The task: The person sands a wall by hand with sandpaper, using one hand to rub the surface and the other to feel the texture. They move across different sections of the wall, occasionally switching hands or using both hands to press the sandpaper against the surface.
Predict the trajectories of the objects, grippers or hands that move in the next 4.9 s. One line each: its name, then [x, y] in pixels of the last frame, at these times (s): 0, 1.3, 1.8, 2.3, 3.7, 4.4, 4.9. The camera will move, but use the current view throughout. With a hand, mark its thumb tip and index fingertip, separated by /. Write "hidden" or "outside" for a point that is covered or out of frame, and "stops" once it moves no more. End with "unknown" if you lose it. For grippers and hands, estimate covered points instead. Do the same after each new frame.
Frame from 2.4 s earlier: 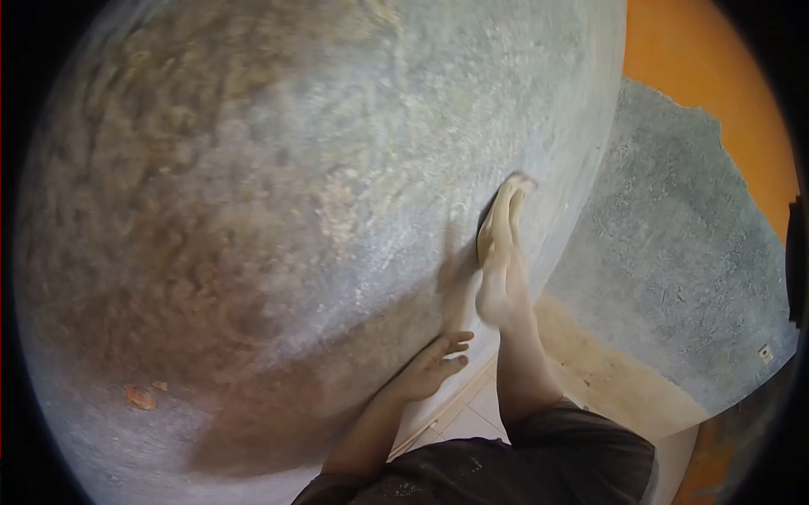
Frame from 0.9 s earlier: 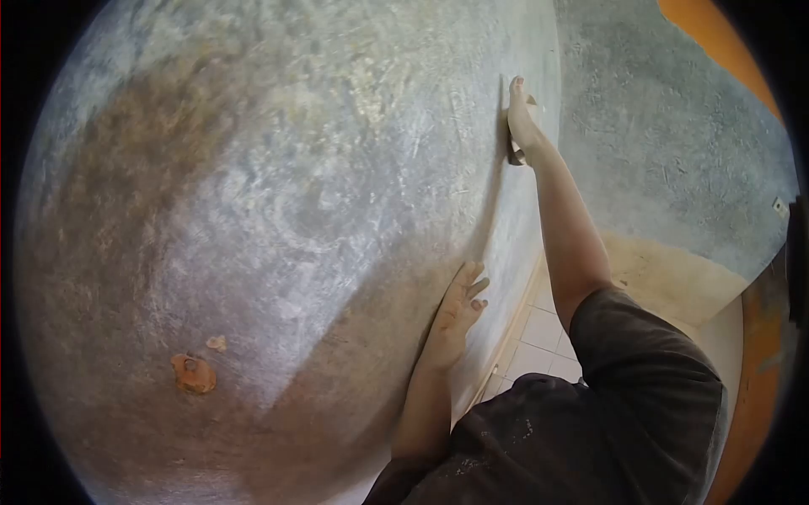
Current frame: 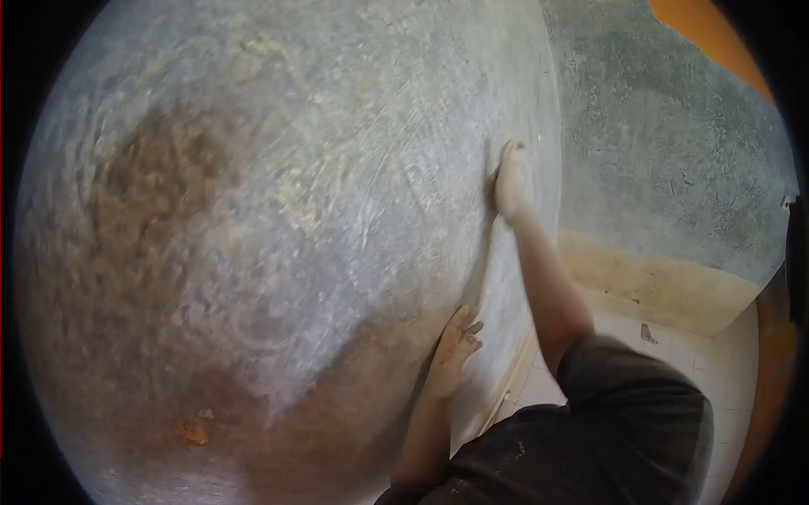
beige sandpaper pad: [508, 174] [505, 227] [494, 259] [476, 257] [445, 189] [439, 210] [504, 155]
left hand: [470, 337]/[466, 308] [489, 306]/[484, 294] [473, 335]/[469, 319] [430, 396]/[430, 366] [373, 483]/[367, 432] [454, 372]/[447, 334] [486, 323]/[481, 294]
right hand: [481, 166]/[505, 156] [499, 222]/[514, 203] [476, 264]/[500, 237] [451, 266]/[479, 230] [395, 187]/[437, 135] [407, 271]/[422, 196] [491, 175]/[503, 134]

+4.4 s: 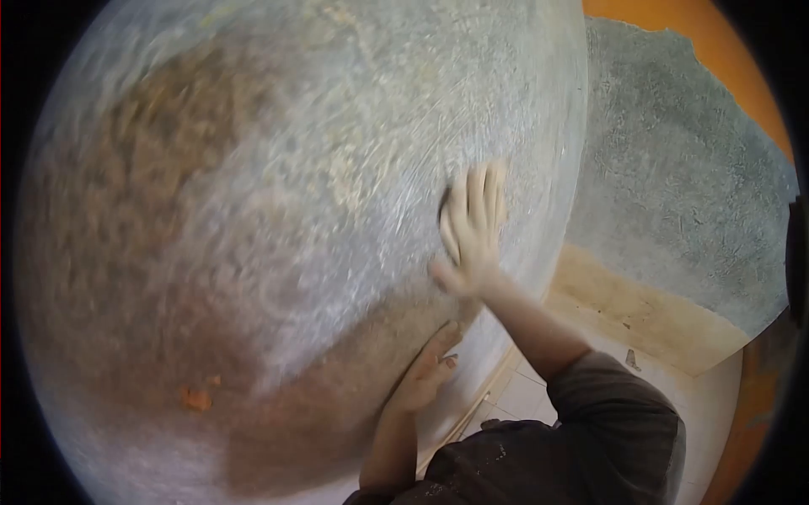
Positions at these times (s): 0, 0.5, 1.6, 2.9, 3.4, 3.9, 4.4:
beige sandpaper pad: [470, 205] [533, 163] [549, 158] [517, 229] [513, 236] [507, 240] [488, 237]
left hand: [453, 361]/[451, 324] [490, 319]/[487, 290] [507, 287]/[501, 266] [477, 321]/[478, 303] [460, 345]/[464, 331] [444, 370]/[450, 352] [422, 389]/[431, 370]
right hand: [431, 257]/[455, 188] [517, 180]/[535, 143] [546, 137]/[557, 130] [503, 234]/[521, 204] [504, 237]/[516, 218] [498, 229]/[504, 215] [469, 241]/[492, 214]

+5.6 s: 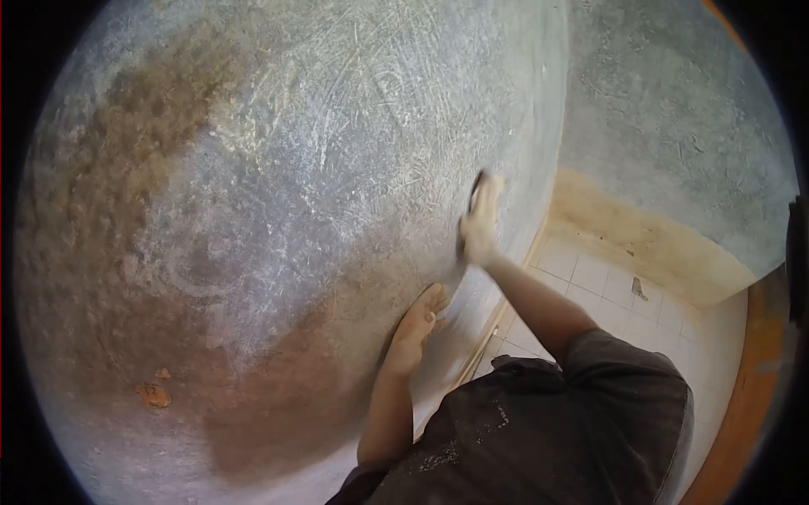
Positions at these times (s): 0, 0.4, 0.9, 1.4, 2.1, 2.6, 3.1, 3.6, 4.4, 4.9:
beige sandpaper pad: [482, 199] [478, 165] [502, 144] [509, 129] [450, 15] [341, 32] [113, 180] [67, 365] [95, 264] [198, 184]
left hand: [432, 311]/[437, 285] [453, 278]/[453, 251] [472, 240]/[469, 214] [478, 233]/[471, 206] [470, 249]/[460, 211] [388, 344]/[348, 299] [240, 428]/[192, 426] [255, 443]/[204, 459] [262, 461]/[217, 473] [284, 438]/[227, 445]
right hand: [462, 209]/[483, 171] [460, 186]/[465, 136] [484, 152]/[492, 119] [490, 136]/[502, 105] [415, 60]/outside [299, 123]/[297, 17] [148, 278]/[75, 174] [145, 404]/[82, 385] [156, 315]/[88, 281] [200, 262]/[156, 167]

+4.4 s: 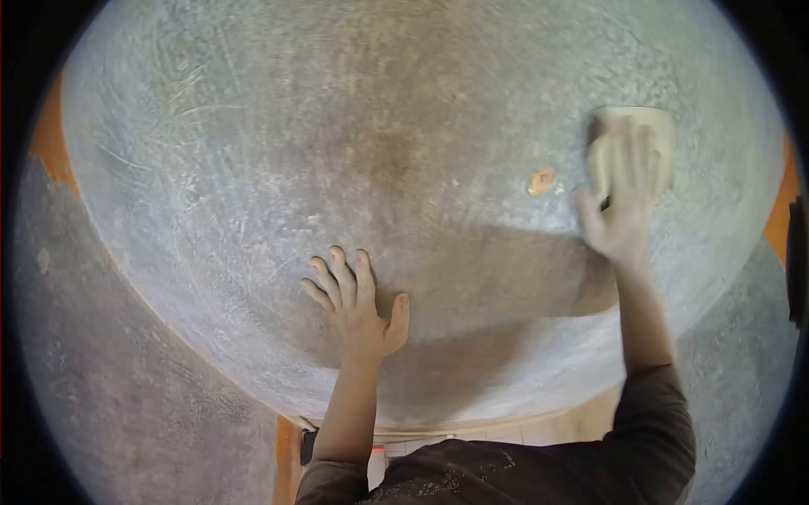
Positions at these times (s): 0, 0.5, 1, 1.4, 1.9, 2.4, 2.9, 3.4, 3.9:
beige sandpaper pad: [631, 154] [650, 198] [450, 255] [330, 208] [361, 207] [329, 250] [301, 283] [279, 306] [309, 334]
left hand: [401, 292]/[355, 249] [449, 302]/[413, 252] [508, 314]/[434, 249] [402, 198]/[296, 180] [391, 208]/[323, 170] [351, 248]/[296, 226] [336, 291]/[287, 274] [310, 310]/[268, 298] [313, 326]/[279, 318]
right hand: [585, 181]/[605, 135] [602, 199]/[646, 171] [449, 322]/[450, 270] [495, 314]/[469, 272] [516, 276]/[460, 248] [480, 290]/[425, 283] [379, 312]/[331, 302] [323, 299]/[282, 307] [340, 290]/[295, 323]

